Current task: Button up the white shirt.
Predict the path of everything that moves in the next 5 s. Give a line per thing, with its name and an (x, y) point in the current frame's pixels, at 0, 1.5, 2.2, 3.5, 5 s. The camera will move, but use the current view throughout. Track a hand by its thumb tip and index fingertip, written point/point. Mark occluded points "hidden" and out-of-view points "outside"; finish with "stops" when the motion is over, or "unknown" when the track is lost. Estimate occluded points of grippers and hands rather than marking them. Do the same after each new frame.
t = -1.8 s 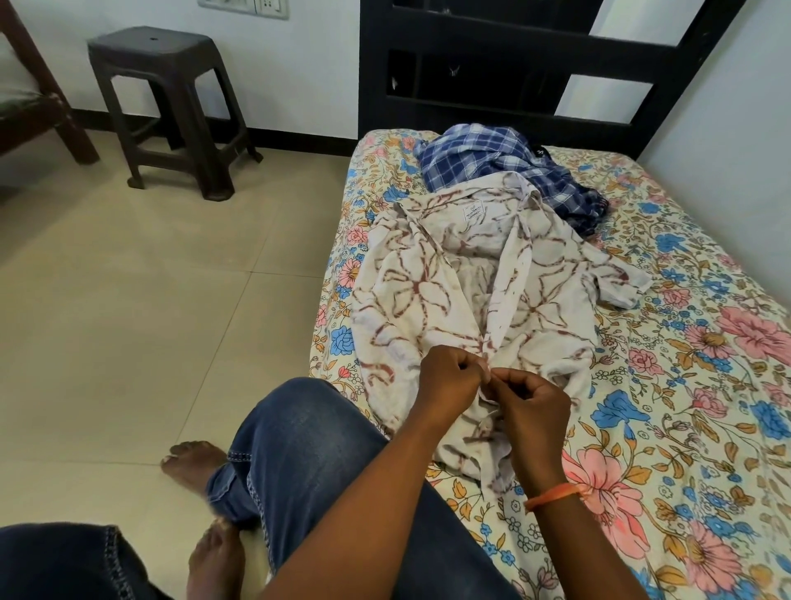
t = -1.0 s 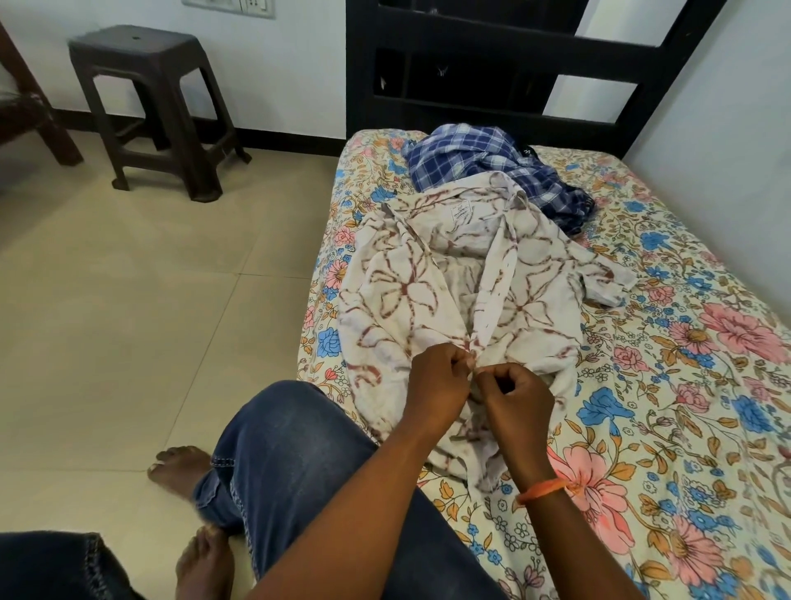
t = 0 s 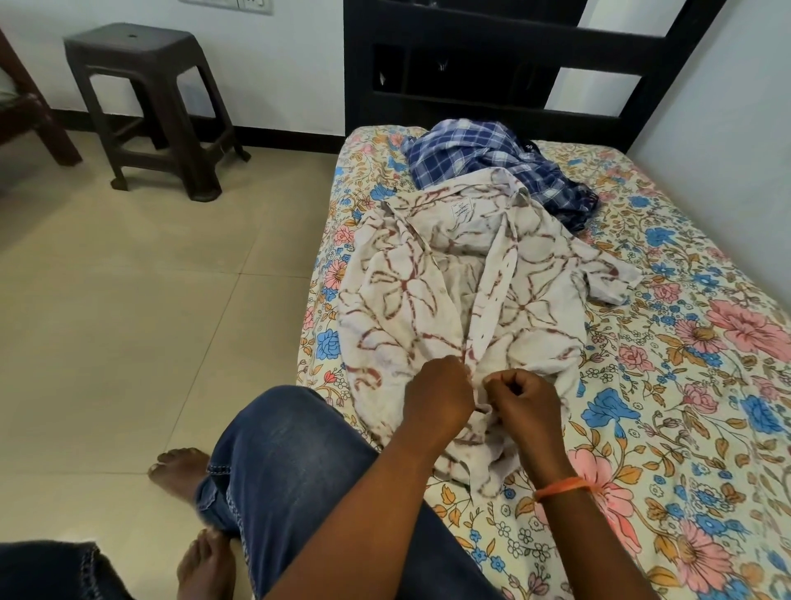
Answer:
white shirt with brown pattern: (465, 315) (464, 314) (465, 314) (463, 315) (462, 299)
left hand: (462, 374)/(461, 385) (452, 325)/(453, 339) (456, 333)/(459, 342) (459, 337)/(459, 346) (455, 322)/(454, 314)
right hand: (490, 379)/(485, 386) (473, 327)/(481, 328) (469, 338)/(470, 342) (459, 344)/(462, 345) (453, 306)/(467, 312)

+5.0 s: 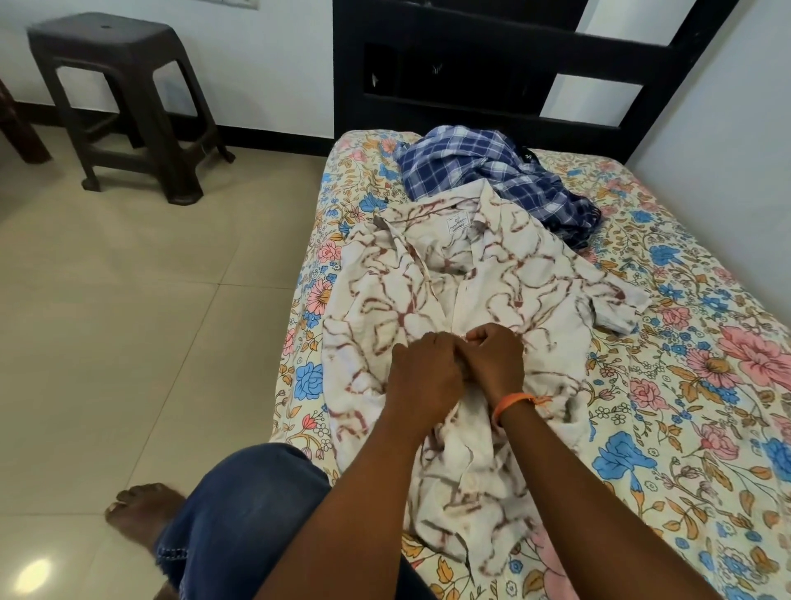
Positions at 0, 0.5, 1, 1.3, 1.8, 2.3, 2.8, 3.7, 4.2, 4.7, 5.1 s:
white shirt with brown pattern: (460, 329) (462, 344) (465, 333) (465, 344) (465, 349) (467, 352) (464, 353) (462, 351) (457, 330) (467, 342) (462, 344)
left hand: (453, 357)/(451, 347) (442, 311)/(432, 321) (457, 345)/(454, 368) (460, 366)/(467, 374) (456, 365)/(464, 378) (454, 373)/(468, 384) (469, 368)/(466, 382) (462, 362)/(462, 382) (467, 371)/(457, 358) (451, 326)/(453, 328) (445, 326)/(447, 331)
right hand: (450, 335)/(465, 342) (483, 341)/(480, 345) (476, 344)/(471, 347) (480, 365)/(473, 368) (479, 383)/(468, 372) (467, 380)/(470, 380) (467, 378)/(468, 379) (471, 377)/(470, 372) (467, 328)/(466, 323) (478, 338)/(481, 332) (470, 343)/(476, 336)

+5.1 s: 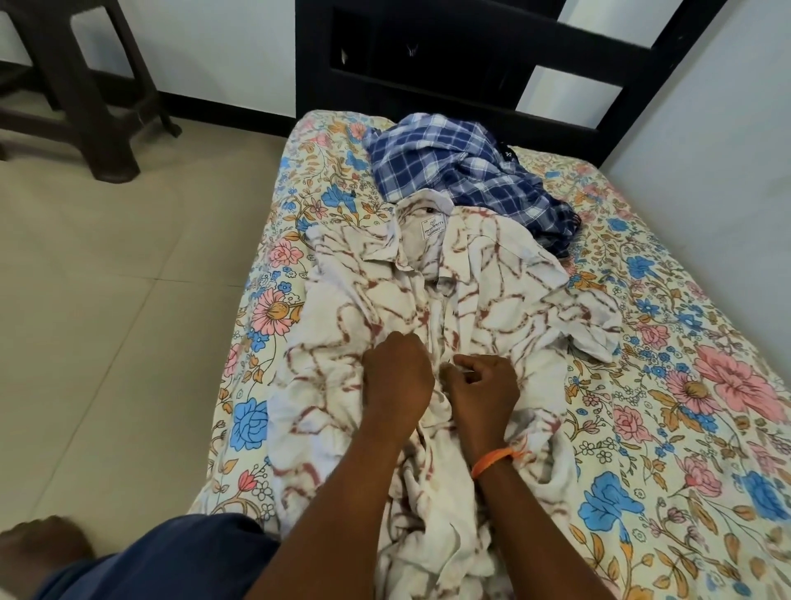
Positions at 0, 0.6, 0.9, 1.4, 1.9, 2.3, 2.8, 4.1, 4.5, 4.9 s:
white shirt with brown pattern: (436, 369) (431, 376) (435, 387) (437, 389) (437, 381) stops
left hand: (417, 348)/(420, 352) (401, 369)/(413, 373) (413, 380)/(422, 387) (414, 380)/(420, 387) (424, 384)/(431, 394) (424, 383)/(433, 396) (422, 379)/(429, 387) (420, 379)/(423, 384) (416, 380)/(413, 380) (415, 381)/(412, 383)
right hand: (446, 368)/(452, 359) (463, 367)/(458, 372) (467, 381)/(466, 401) (470, 386)/(466, 388) (448, 391)/(438, 391) (447, 393)/(440, 391) (445, 392)/(436, 391) (437, 395)/(433, 408) (435, 388)/(433, 409) (442, 395)/(438, 401)

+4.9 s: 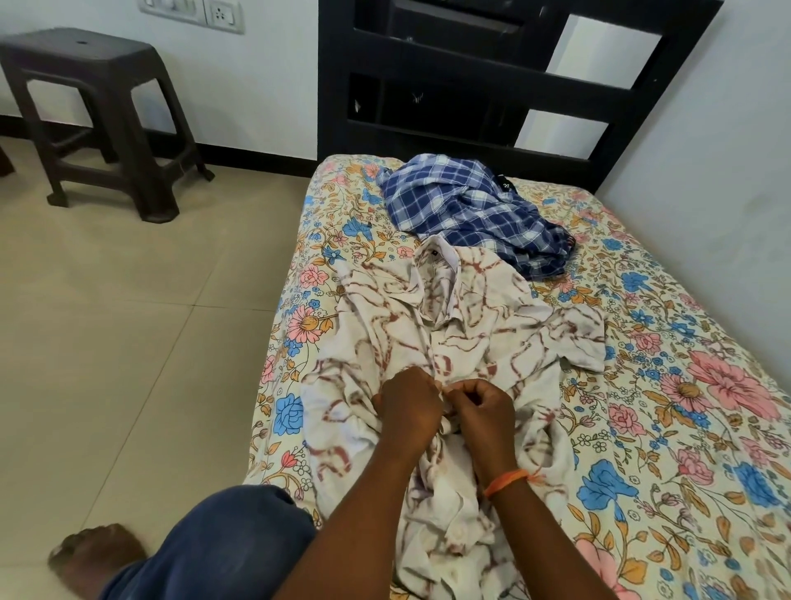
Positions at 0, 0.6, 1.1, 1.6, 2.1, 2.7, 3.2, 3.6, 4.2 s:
left hand: (427, 379)/(425, 382) (437, 379)/(430, 361) (422, 343)/(420, 343) (425, 343)/(427, 346) (424, 342)/(421, 350) (431, 343)/(430, 359) (436, 343)/(434, 361) (430, 346)/(432, 367) (425, 346)/(435, 361)
right hand: (451, 392)/(448, 396) (431, 348)/(449, 351) (456, 349)/(449, 364) (460, 345)/(455, 348) (449, 352)/(444, 354) (452, 354)/(452, 359) (455, 351)/(452, 359) (454, 353)/(448, 355) (445, 356)/(447, 355)

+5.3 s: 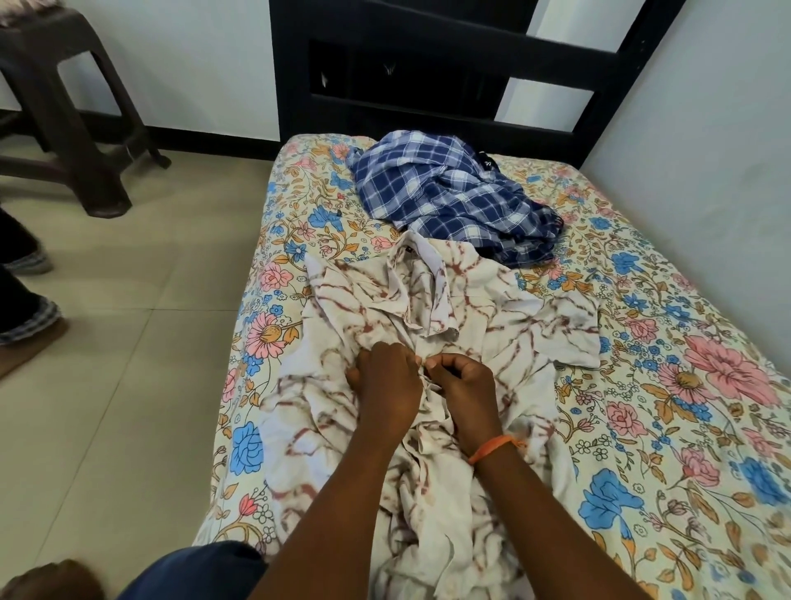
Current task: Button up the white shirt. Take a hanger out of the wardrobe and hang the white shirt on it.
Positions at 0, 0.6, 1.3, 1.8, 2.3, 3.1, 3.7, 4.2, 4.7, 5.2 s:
white shirt with brown pattern: (433, 403) (412, 376) stops
left hand: (405, 355)/(412, 365) (407, 368)/(414, 366) (158, 319)/(163, 321) outside unknown
right hand: (429, 365)/(426, 368) (443, 370)/(437, 366) (284, 302)/(273, 301) outside unknown

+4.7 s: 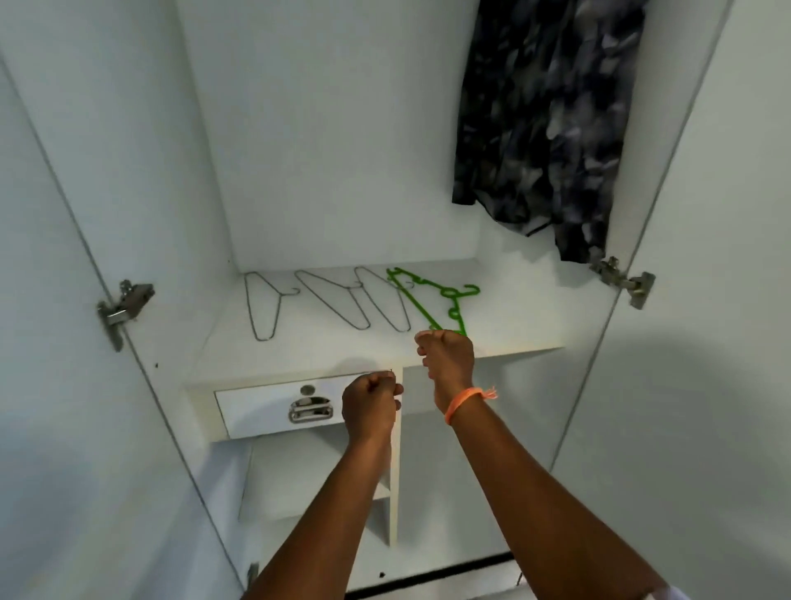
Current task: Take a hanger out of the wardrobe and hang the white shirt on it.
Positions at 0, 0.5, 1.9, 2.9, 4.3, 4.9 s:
silver wire hanger: (384, 297) (389, 297) (295, 407) hidden hidden hidden
left hand: (388, 379)/(397, 377) (399, 325)/(391, 315) (305, 464)/(316, 450) unknown
right hand: (419, 339)/(416, 342) (399, 286)/(401, 282) (326, 373)/(327, 384) unknown

